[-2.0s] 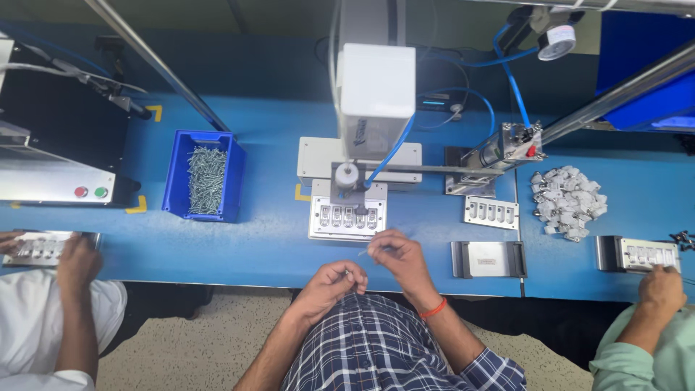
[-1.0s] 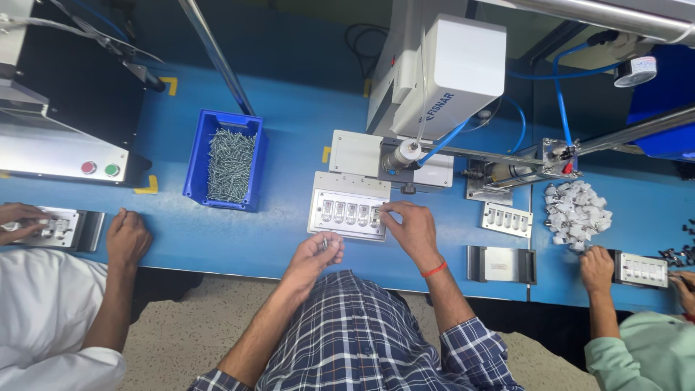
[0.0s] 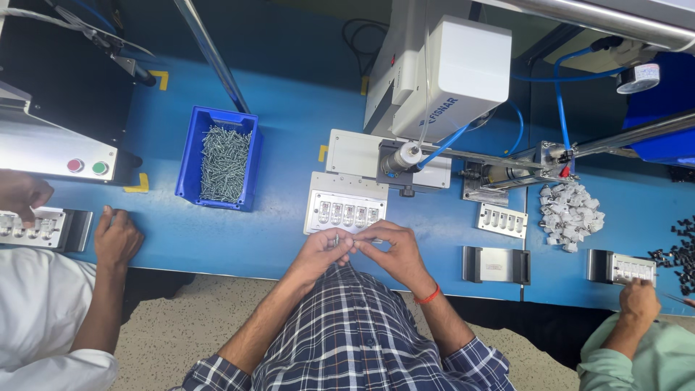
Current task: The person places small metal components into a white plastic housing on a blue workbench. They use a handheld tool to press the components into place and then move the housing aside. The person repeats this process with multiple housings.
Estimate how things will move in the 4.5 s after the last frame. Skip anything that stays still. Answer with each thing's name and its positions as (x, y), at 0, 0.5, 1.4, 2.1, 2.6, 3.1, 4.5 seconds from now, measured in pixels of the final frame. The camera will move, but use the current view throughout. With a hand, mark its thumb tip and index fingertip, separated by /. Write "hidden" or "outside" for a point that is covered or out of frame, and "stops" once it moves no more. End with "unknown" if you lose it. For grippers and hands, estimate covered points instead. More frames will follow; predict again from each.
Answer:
handful of small metal springs: (337, 241) (327, 236) (331, 240) (318, 232) (310, 237) (302, 231) hidden
left hand: (348, 238)/(355, 240) (332, 239)/(342, 227) (343, 244)/(344, 235) (329, 231)/(333, 223) (331, 237)/(329, 224) (323, 227)/(321, 216) (297, 226)/(294, 221)
right hand: (360, 242)/(358, 233) (366, 216)/(368, 211) (347, 239)/(342, 231) (360, 216)/(361, 210) (348, 223)/(347, 212) (350, 219)/(350, 212) (331, 211)/(331, 206)

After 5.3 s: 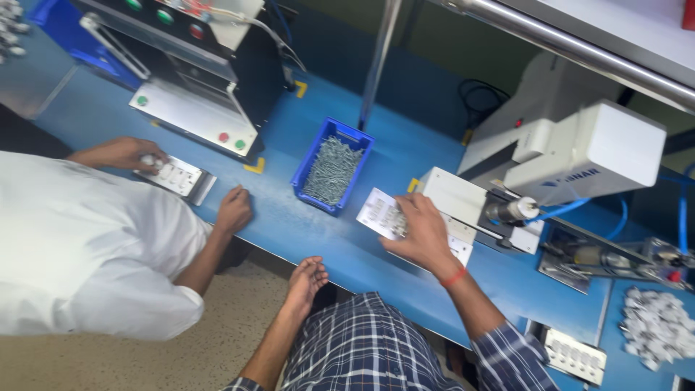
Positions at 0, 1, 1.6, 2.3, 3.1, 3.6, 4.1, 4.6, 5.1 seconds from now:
white five-slot fixture plate: (389, 217) (326, 176) stops
white five-slot fixture plate: (574, 356) (574, 356) (562, 353) (443, 250) (434, 249) stops
white five-slot fixture plate: (170, 174) (170, 174) (170, 174) (170, 174) (170, 174) (170, 174) (170, 174) (170, 174) (326, 241)
left hand: (315, 264)/(320, 259) (342, 258)/(347, 257) (371, 273)/(374, 272) (393, 254)/(382, 246) (394, 245)/(383, 241) (373, 271)/(368, 262) (349, 283)/(348, 277) (357, 240)/(360, 239) (348, 273)/(350, 272)
right hand: (385, 239)/(395, 201) (401, 285)/(402, 280) (551, 366)/(554, 332) (416, 263)/(429, 225) (411, 272)/(424, 225) (514, 216)/(523, 205) (528, 213)/(541, 197) (433, 305)/(438, 289) (355, 281)/(349, 253)

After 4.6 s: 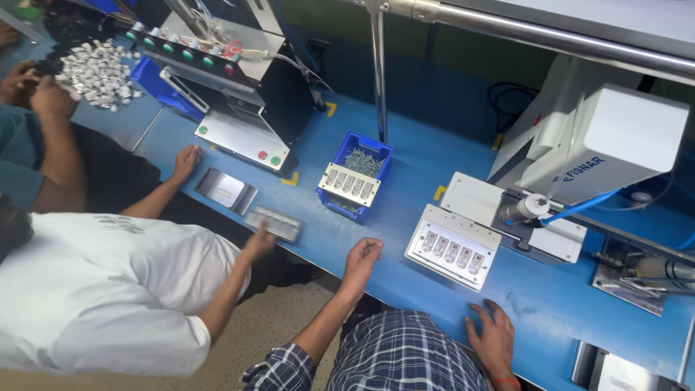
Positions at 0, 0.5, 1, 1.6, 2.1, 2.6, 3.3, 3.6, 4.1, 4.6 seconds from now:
white five-slot fixture plate: (274, 224) (353, 248) (432, 289) (625, 336) stops
handful of small metal springs: hidden hidden hidden hidden (344, 182) (336, 187) (337, 196) (339, 194) (339, 189) (336, 194)
left hand: (378, 248)/(382, 247) (373, 281)/(375, 281) (354, 274)/(356, 273) (351, 238)/(349, 232) (356, 195)/(355, 181) (346, 179)/(345, 176) (336, 179)/(343, 175) (341, 190)/(346, 176) stops
right hand: (467, 321)/(473, 304) (379, 290)/(373, 262) (454, 304)/(457, 290) (553, 323)/(565, 308) (464, 329)/(499, 300) stops

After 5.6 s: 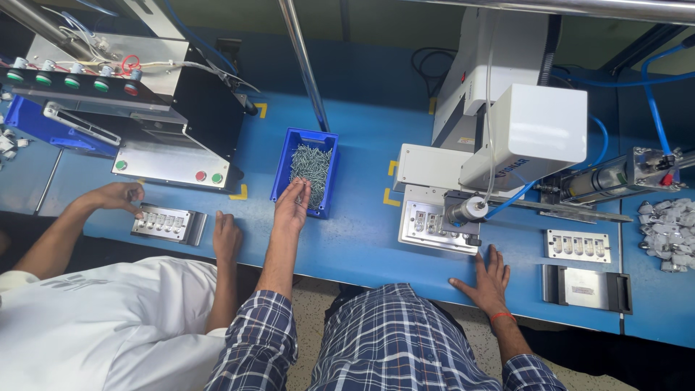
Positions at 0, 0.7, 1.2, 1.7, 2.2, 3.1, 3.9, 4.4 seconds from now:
handful of small metal springs: (299, 193) (295, 196) (293, 194) (348, 251) (416, 273) (403, 268) (406, 264) (401, 258)
left hand: (301, 181)/(299, 178) (298, 187)/(289, 183) (297, 185)/(293, 177) (356, 239)/(360, 234) (427, 272)/(431, 264) (410, 270)/(421, 249) (414, 264)/(421, 258) (414, 258)/(418, 261)
right hand: (447, 281)/(474, 249) (447, 282)/(475, 248) (447, 281)/(474, 249) (430, 289)/(430, 275) (439, 279)/(437, 271) (486, 252)/(489, 244) (426, 267)/(426, 259) (439, 237)/(438, 233)

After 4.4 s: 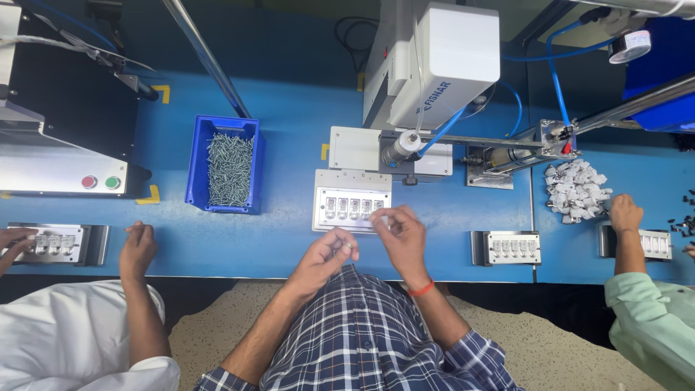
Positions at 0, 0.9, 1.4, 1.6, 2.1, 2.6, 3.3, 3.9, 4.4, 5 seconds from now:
handful of small metal springs: (338, 248) (330, 240) (331, 238) (331, 233) (313, 226) (319, 226) (323, 224) hidden hidden hidden
left hand: (350, 246)/(355, 248) (343, 243)/(346, 239) (337, 238)/(344, 239) (334, 232)/(342, 232) (312, 224)/(320, 223) (320, 228)/(329, 225) (327, 230)/(330, 223) (318, 239)/(302, 198) (323, 240)/(317, 197) (305, 242)/(275, 207)
right hand: (374, 220)/(373, 216) (346, 241)/(341, 233) (348, 244)/(349, 238) (348, 240)/(349, 235) (359, 208)/(360, 202) (359, 208)/(359, 203) (353, 214)/(352, 208) (334, 228)/(331, 216) (331, 233)/(330, 224) (333, 205)/(335, 198)

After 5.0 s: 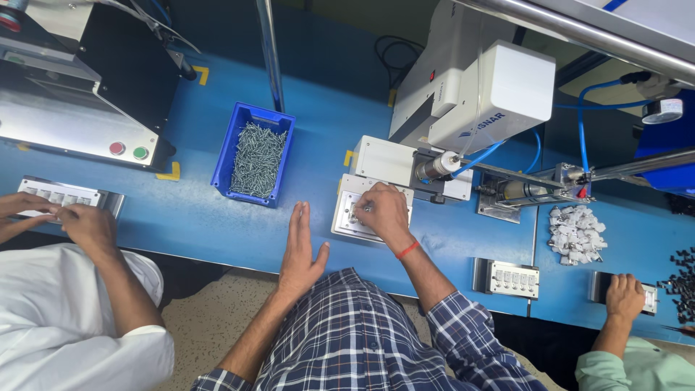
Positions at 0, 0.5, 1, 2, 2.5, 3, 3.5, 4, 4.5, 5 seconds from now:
white five-slot fixture plate: (370, 215) (370, 216) (371, 212) (249, 168) (261, 141) (267, 139) stops
white five-slot fixture plate: (514, 279) (514, 279) (514, 279) (514, 279) (513, 282) (517, 282) (391, 224) (377, 221) (393, 220) (393, 220)
left hand: (325, 243)/(303, 205) (337, 251)/(331, 236) (332, 255)/(328, 239) (245, 170)/(249, 161) (249, 139)/(250, 136) (281, 240)/(273, 230) (327, 224)/(328, 216) (340, 226)/(333, 219) (329, 248)/(324, 239) (317, 261)/(312, 253)
right hand: (357, 212)/(360, 205) (369, 238)/(372, 199) (370, 234)/(373, 193) (377, 262)/(380, 246) (509, 303)/(519, 264) (509, 296)/(506, 262) (381, 245)/(383, 204) (368, 243)/(370, 199) (455, 185)/(463, 168) (474, 123)/(478, 110)

